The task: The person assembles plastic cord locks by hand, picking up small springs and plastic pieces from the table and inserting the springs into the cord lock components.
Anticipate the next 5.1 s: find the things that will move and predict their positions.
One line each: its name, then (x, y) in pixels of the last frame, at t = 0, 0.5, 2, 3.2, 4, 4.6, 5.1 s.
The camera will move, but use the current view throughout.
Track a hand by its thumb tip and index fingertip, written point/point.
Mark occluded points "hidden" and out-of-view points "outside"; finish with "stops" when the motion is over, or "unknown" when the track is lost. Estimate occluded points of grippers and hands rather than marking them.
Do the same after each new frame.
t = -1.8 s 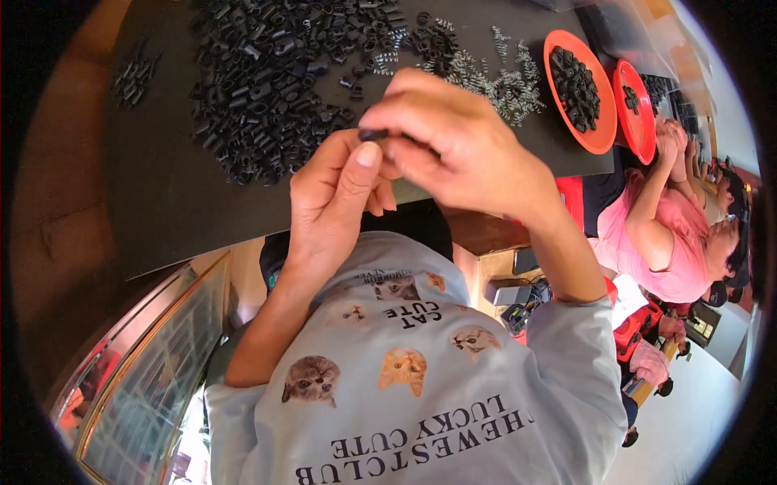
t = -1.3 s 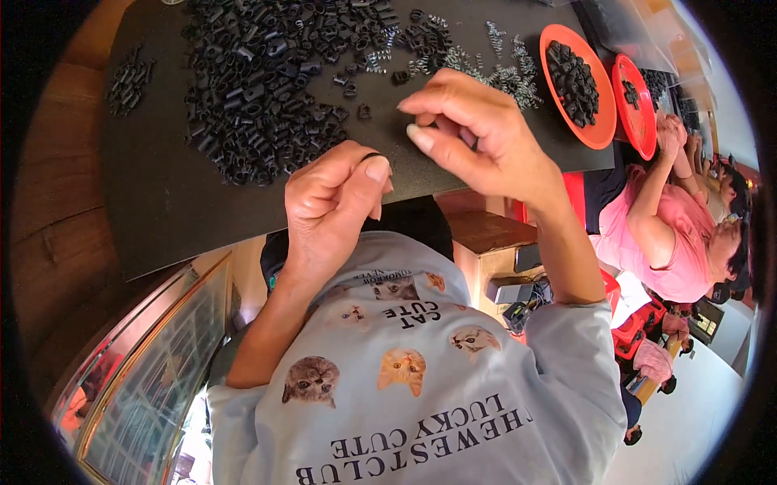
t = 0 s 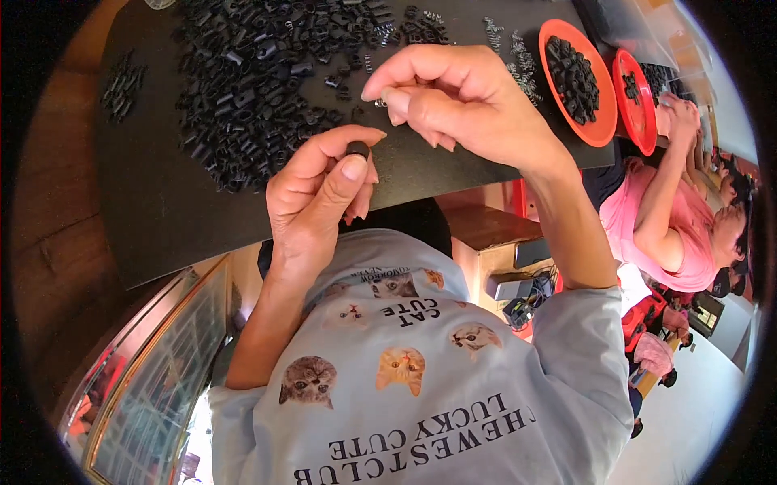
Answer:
black plastic cord lock body: (357, 150) (371, 163) (348, 136) (350, 141) (357, 157) (361, 163) (359, 166)
small metal spring: (380, 103) (379, 150) hidden hidden hidden hidden hidden
left hand: (357, 157)/(373, 136) (370, 173)/(349, 105) (349, 143)/(361, 133) (328, 138)/(358, 154) (340, 156)/(365, 169) (345, 159)/(369, 169) (342, 166)/(366, 174)
right hand: (400, 102)/(375, 101) (370, 128)/(361, 139) (366, 126)/(359, 118) (356, 119)/(349, 106) (483, 47)/(487, 47) (463, 46)/(459, 38) (429, 69)/(419, 60)

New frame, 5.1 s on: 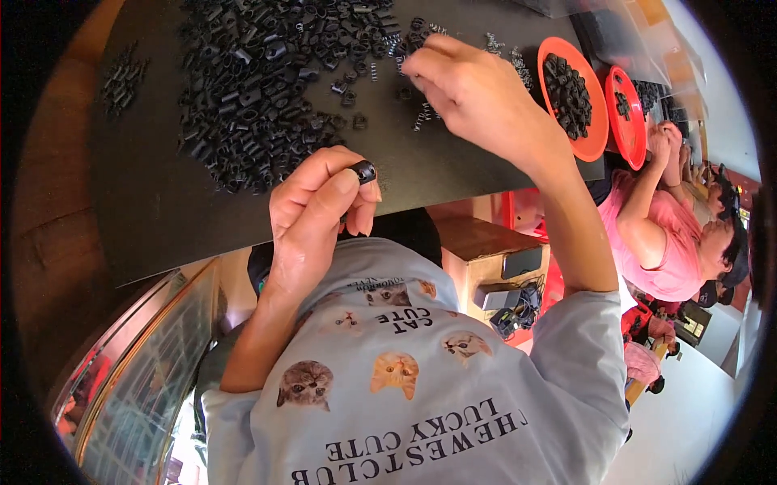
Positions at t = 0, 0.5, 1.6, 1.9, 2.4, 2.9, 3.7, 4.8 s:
black plastic cord lock body: (363, 172) (367, 166) (369, 169) (366, 163) (360, 151) (379, 152) hidden hidden
black plastic cord lock plunger: (403, 93) hidden (379, 165) (376, 162) (368, 149) hidden hidden hidden
pile of black plastic cord lock parts: (259, 82) (259, 82) (259, 82) (259, 82) (259, 82) (259, 82) (259, 82) (286, 18)
left hand: (346, 172)/(370, 181) (351, 165)/(372, 178) (359, 171)/(377, 177) (356, 162)/(377, 173) (348, 155)/(371, 164) (360, 154)/(386, 163) (376, 181)/(389, 184) (231, 165)/(225, 130)
right hand: (433, 81)/(424, 71) (407, 98)/(405, 87) (391, 160)/(386, 162) (393, 156)/(385, 163) (380, 143)/(385, 148) (395, 170)/(400, 132) (574, 106)/(588, 99) (272, 143)/(261, 118)

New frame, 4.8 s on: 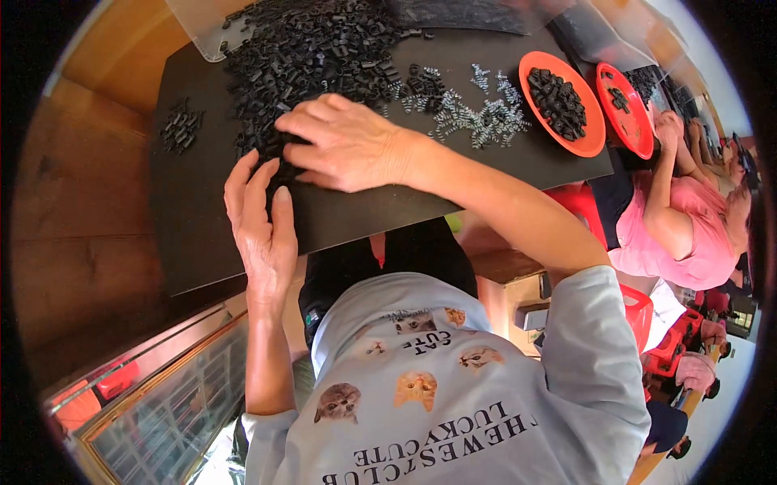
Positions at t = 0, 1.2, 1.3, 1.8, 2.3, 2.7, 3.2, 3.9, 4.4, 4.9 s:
pile of black plastic cord lock parts: (310, 75) (308, 78) (308, 77) (306, 110) stops
black plastic cord lock body: hidden hidden hidden hidden (347, 115) (342, 131) (339, 145) (373, 198) (388, 188) (386, 185)
left hand: (277, 191)/(271, 164) (309, 152)/(295, 115) (303, 140)/(296, 112) (303, 117)/(300, 101) (349, 131)/(330, 125) (339, 137)/(340, 137) (342, 153)/(342, 152) (372, 202)/(370, 208) (387, 194)/(384, 204) (383, 192)/(382, 202)
right hand: (310, 177)/(299, 155) (389, 114)/(386, 102) (395, 102)/(391, 93) (362, 105)/(359, 97) (358, 124)/(347, 106) (358, 134)/(347, 116) (352, 155)/(356, 144) (452, 128)/(447, 119) (449, 148)/(437, 136) (425, 146)/(420, 135)

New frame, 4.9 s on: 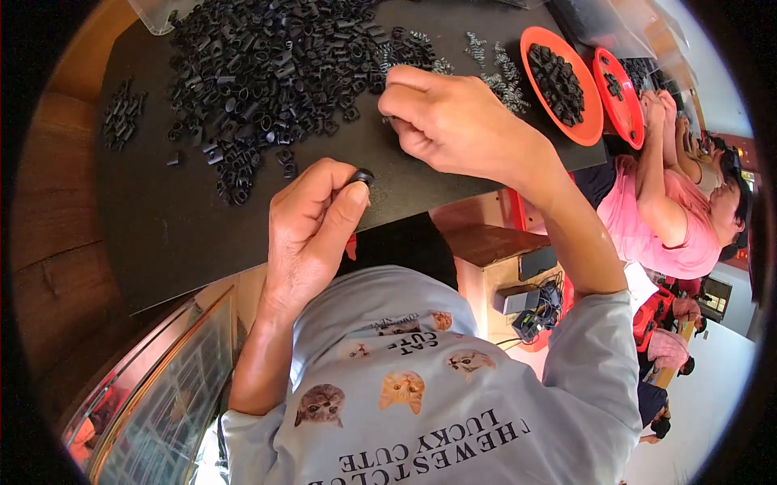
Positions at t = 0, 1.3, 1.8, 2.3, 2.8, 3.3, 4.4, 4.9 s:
black plastic cord lock body: (363, 177) (351, 187) (353, 178) stops
left hand: (360, 186)/(359, 197) (353, 189)/(356, 193) (351, 184)/(357, 190) (352, 185)/(356, 189) (349, 180)/(356, 185) (343, 182)/(353, 183) (352, 181)/(355, 183) (355, 183)/(353, 187)
right hand: (410, 128)/(405, 114) (376, 211)/(357, 179) (356, 114)/(383, 110) (356, 153)/(373, 175) (359, 157)/(373, 159) (378, 185)/(366, 162) (375, 190)/(364, 163) (365, 118)/(383, 109)

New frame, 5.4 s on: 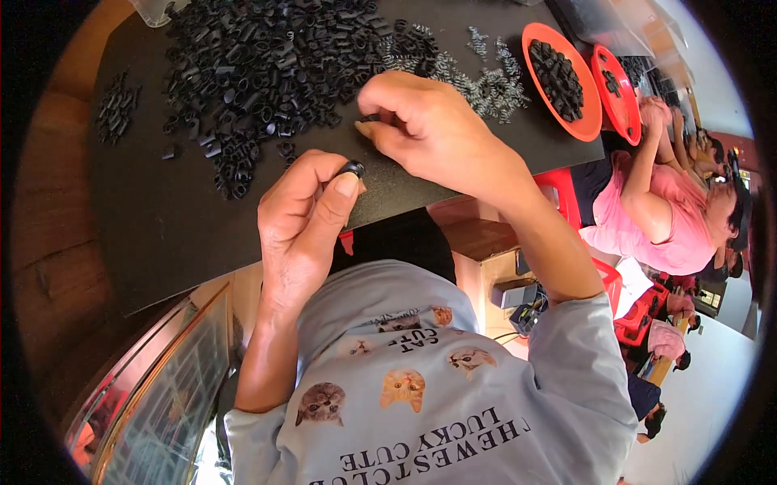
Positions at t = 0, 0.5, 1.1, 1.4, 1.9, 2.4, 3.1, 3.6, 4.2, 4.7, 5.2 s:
black plastic cord lock body: (352, 169) (360, 170) (366, 171) (363, 167) (349, 170) (334, 168) (316, 165) (390, 167) hidden hidden hidden
black plastic cord lock plunger: (370, 118) (377, 146) (378, 168) (373, 167) hidden hidden hidden hidden hidden hidden hidden
left hand: (345, 172)/(353, 176) (353, 172)/(364, 174) (361, 174)/(370, 184) (357, 167)/(366, 176) (338, 167)/(350, 170) (318, 167)/(330, 164) (299, 163)/(312, 162) (324, 157)/(350, 166) (325, 162)/(347, 175) (344, 175)/(360, 193) (354, 181)/(358, 196)
right hand: (371, 129)/(378, 114) (391, 145)/(387, 145) (383, 162)/(386, 167) (375, 160)/(382, 166) (384, 172)/(387, 172) (357, 166)/(362, 168) (335, 187)/(355, 165) (388, 180)/(421, 157) (571, 69)/(574, 52) (453, 75)/(443, 64) (436, 62)/(421, 48)

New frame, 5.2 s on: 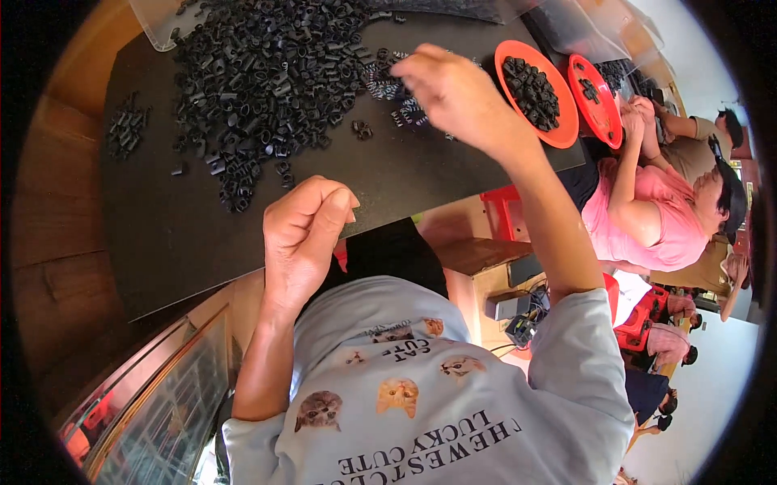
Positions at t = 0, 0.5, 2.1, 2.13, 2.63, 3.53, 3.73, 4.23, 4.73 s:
black plastic cord lock body: hidden hidden (345, 142) (342, 149) (332, 174) (328, 174) (327, 172) (330, 174) (321, 172)
small metal spring: hidden hidden hidden hidden hidden (423, 72) (379, 115) (333, 165) hidden
left hand: (344, 194)/(349, 208) (345, 193)/(348, 207) (337, 169)/(347, 173) (336, 165)/(346, 168) (329, 176)/(347, 172) (324, 182)/(342, 183) (320, 178)/(341, 178) (320, 178)/(344, 175) (317, 177)/(339, 171)
right hand: (416, 85)/(403, 73) (423, 95)/(408, 88) (355, 133)/(349, 130) (351, 146)/(346, 142) (443, 96)/(438, 86) (431, 73)/(424, 67) (387, 104)/(374, 106) (336, 153)/(336, 153) (346, 189)/(336, 171)

